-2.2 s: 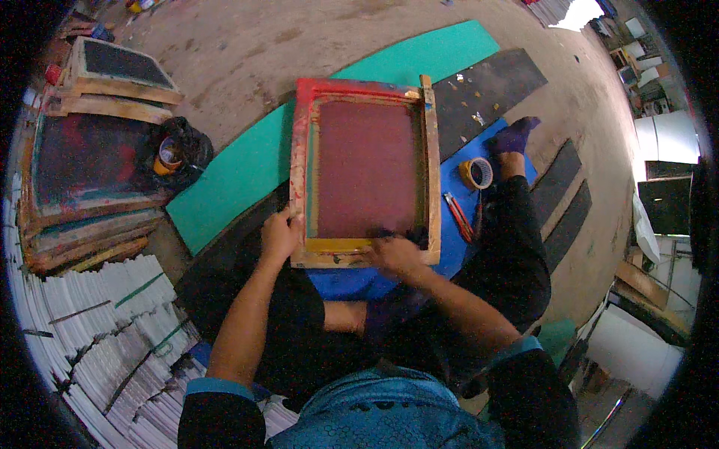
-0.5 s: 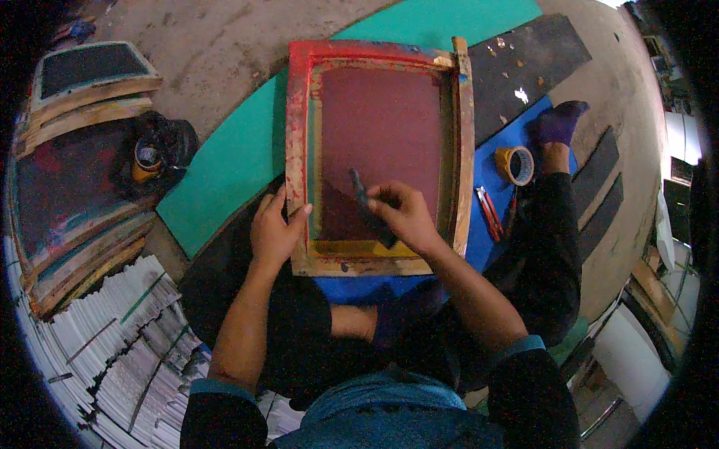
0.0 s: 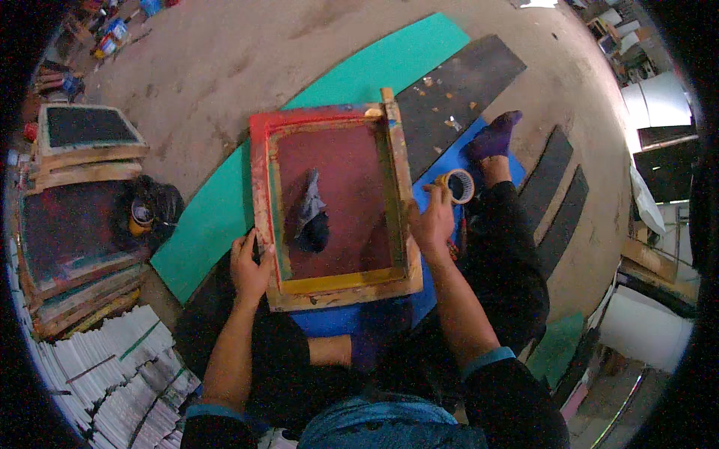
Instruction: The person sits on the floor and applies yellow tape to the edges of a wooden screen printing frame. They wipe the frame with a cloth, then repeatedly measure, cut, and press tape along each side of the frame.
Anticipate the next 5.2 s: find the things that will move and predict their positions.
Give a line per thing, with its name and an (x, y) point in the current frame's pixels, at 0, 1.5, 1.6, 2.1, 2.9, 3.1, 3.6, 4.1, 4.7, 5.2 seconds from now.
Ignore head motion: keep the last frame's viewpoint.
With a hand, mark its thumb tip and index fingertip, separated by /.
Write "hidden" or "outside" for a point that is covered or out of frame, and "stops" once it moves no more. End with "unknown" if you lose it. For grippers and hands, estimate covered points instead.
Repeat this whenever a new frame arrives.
roll of yellow tape: (455, 187) (419, 220) (420, 220) (413, 246) (386, 265) (375, 264) (366, 265) (365, 267) (387, 259) (444, 275)
strip of yellow tape: hidden hidden hidden hidden (349, 265) (338, 265) (331, 268) (332, 271) (330, 270) (356, 290)
left hand: (270, 248)/(253, 231) (395, 253)/(388, 232) (400, 254)/(390, 234) (389, 250)/(378, 244) (343, 270)/(338, 266) (330, 267)/(327, 261) (322, 267)/(321, 258) (321, 268)/(321, 265) (301, 270)/(300, 269) (281, 294)/(278, 295)
right hand: (418, 202)/(427, 188) (423, 246)/(431, 238) (424, 247)/(430, 238) (421, 270)/(428, 255) (383, 281)/(381, 254) (376, 279)/(369, 254) (370, 280)/(361, 255) (368, 284)/(359, 258) (390, 281)/(384, 253) (438, 289)/(443, 264)

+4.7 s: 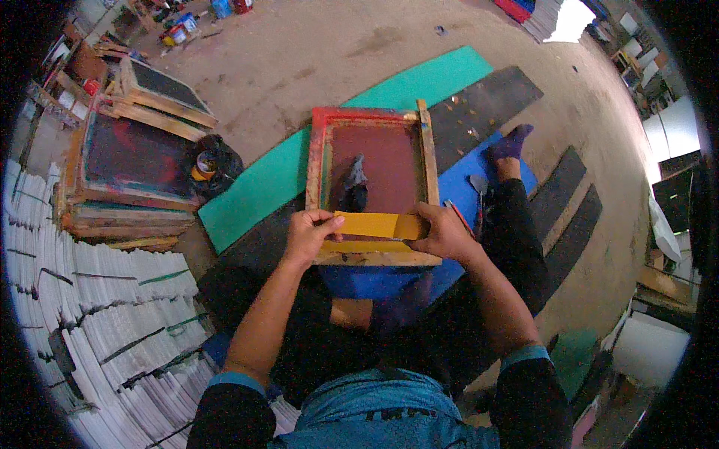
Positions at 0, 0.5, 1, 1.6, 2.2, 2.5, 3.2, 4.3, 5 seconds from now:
roll of yellow tape: (413, 227) (462, 264) (460, 263) (455, 259) (455, 260) (455, 258) (452, 258) (459, 256) (459, 256)
red utility knife: (460, 218) (460, 218) (460, 218) (460, 218) (460, 218) (460, 218) (460, 218) (453, 216) (440, 262)
strip of yellow tape: (366, 224) (383, 262) (385, 265) (382, 263) (381, 263) (381, 261) (383, 261) (377, 256) (376, 257)
left hand: (342, 219)/(340, 222) (316, 254)/(313, 257) (322, 263)/(317, 265) (322, 262)/(318, 264) (320, 262)/(315, 262) stops
right hand: (415, 242)/(412, 217) (456, 273)/(462, 253) (457, 275)/(460, 262) (455, 271)/(457, 262) (454, 272)/(455, 262) (452, 269)/(453, 261) (451, 267)/(447, 257) (458, 221)/(466, 213) (438, 279)/(442, 260)

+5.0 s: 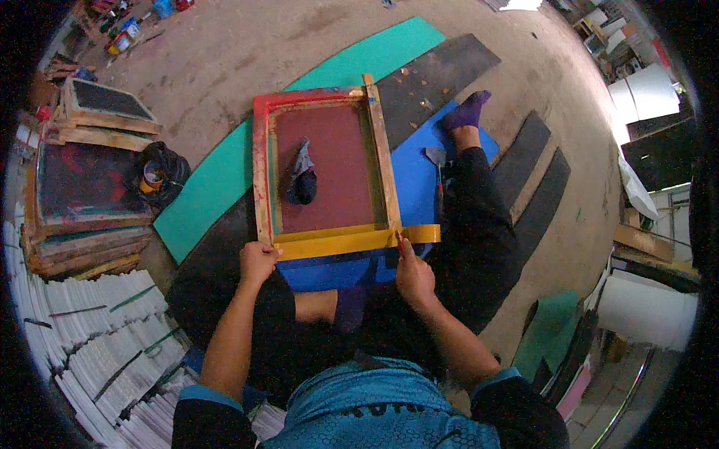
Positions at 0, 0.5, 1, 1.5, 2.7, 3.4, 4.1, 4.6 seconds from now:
roll of yellow tape: (422, 233) (422, 233) (422, 233) (414, 233) (434, 153) stops
red utility knife: (401, 242) (398, 243) (399, 257) (418, 222) (415, 169) (419, 178) stops
strip of yellow tape: (336, 244) (335, 244) (335, 244) (335, 242) (329, 243) (324, 223) stops
left hand: (279, 251)/(274, 254) (280, 251)/(272, 255) (278, 250)/(274, 253) (277, 250)/(272, 254) (275, 242)/(267, 241) (259, 224)/(254, 225) (273, 233)/(267, 233) (270, 233)/(265, 232)
right hand: (402, 260)/(404, 239) (401, 259)/(402, 236) (403, 273)/(404, 252) (413, 236)/(426, 221) (399, 191)/(407, 179) (390, 220)/(391, 217) stops

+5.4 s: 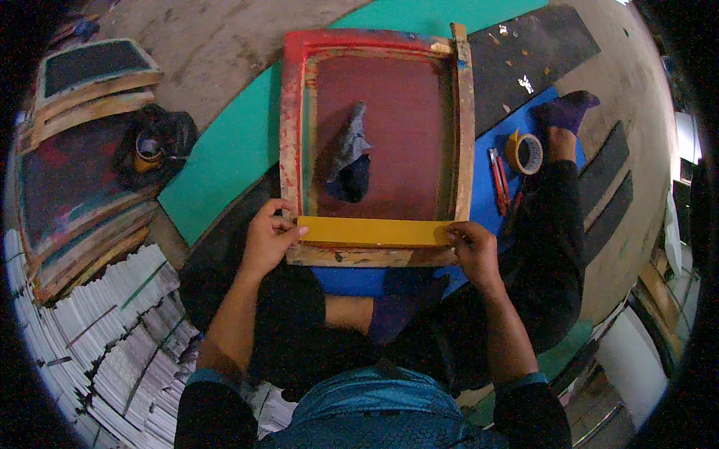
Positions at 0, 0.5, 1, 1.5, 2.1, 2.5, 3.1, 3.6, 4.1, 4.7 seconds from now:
strip of yellow tape: (375, 231) (375, 241) (375, 244) (373, 247) (374, 249) (374, 250) (376, 250) (378, 245) (376, 233) (377, 223)
left hand: (303, 226)/(296, 215) (307, 242)/(306, 236) (306, 246)/(307, 242) (301, 251)/(301, 248) (297, 253)/(297, 248) (296, 254)/(298, 249) (300, 255)/(300, 250) (318, 257)/(311, 238) (317, 255)/(320, 237) (320, 247)/(319, 231)
right hand: (452, 238)/(451, 230) (453, 247)/(450, 238) (451, 252)/(446, 246) (453, 256)/(445, 251) (451, 256)/(443, 253) (452, 260)/(442, 255) (453, 261)/(443, 254) (445, 259)/(442, 235) (436, 246)/(429, 227) (435, 232)/(431, 214)

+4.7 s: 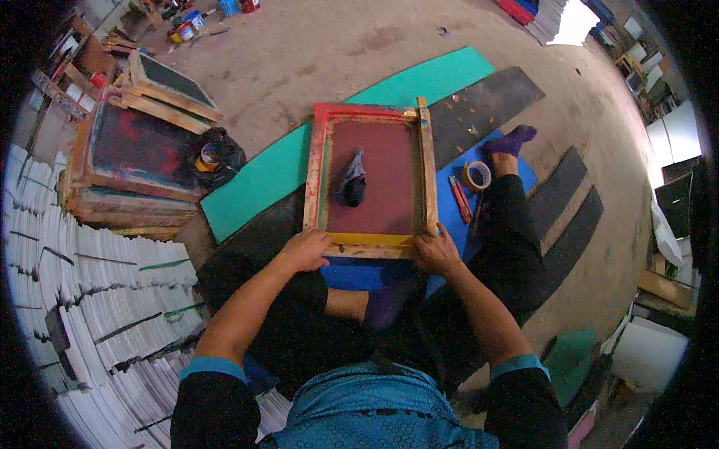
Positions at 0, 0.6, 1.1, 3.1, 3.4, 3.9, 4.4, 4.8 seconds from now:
dark grey cloth: (353, 181) (353, 181) (353, 181) (337, 181) (329, 213) (331, 216) (410, 216) (398, 219)
strip of yellow tape: (371, 240) (369, 225) (367, 224) (351, 205) stops
left hand: (326, 259)/(326, 245) (323, 234)/(325, 226) (314, 231)/(318, 227) (323, 236)/(308, 223) (322, 233)/(306, 221) (317, 232)/(303, 215) (319, 232)/(302, 220) (317, 233)/(302, 222)
right hand: (419, 254)/(414, 238) (416, 236)/(413, 226) (423, 237)/(418, 229) (346, 195)/(349, 189) (337, 225)/(342, 222) (335, 238)/(336, 230) (422, 238)/(419, 230) (412, 241)/(404, 232)

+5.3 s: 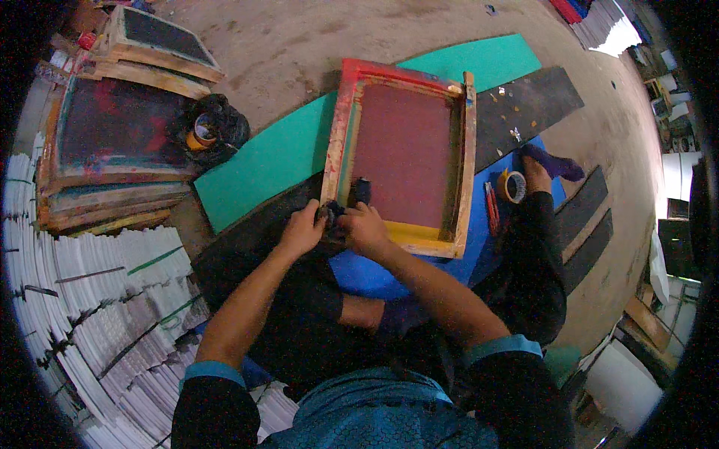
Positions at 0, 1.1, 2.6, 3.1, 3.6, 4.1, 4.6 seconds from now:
dark grey cloth: (342, 210) (430, 219) (358, 214) (414, 217) (353, 210) (427, 216) (349, 209)
right hand: (342, 232)/(339, 224) (439, 240)/(436, 233) (351, 237)/(350, 228) (416, 235)/(419, 229) (351, 228)/(348, 219) (437, 241)/(434, 234) (342, 232)/(341, 227)

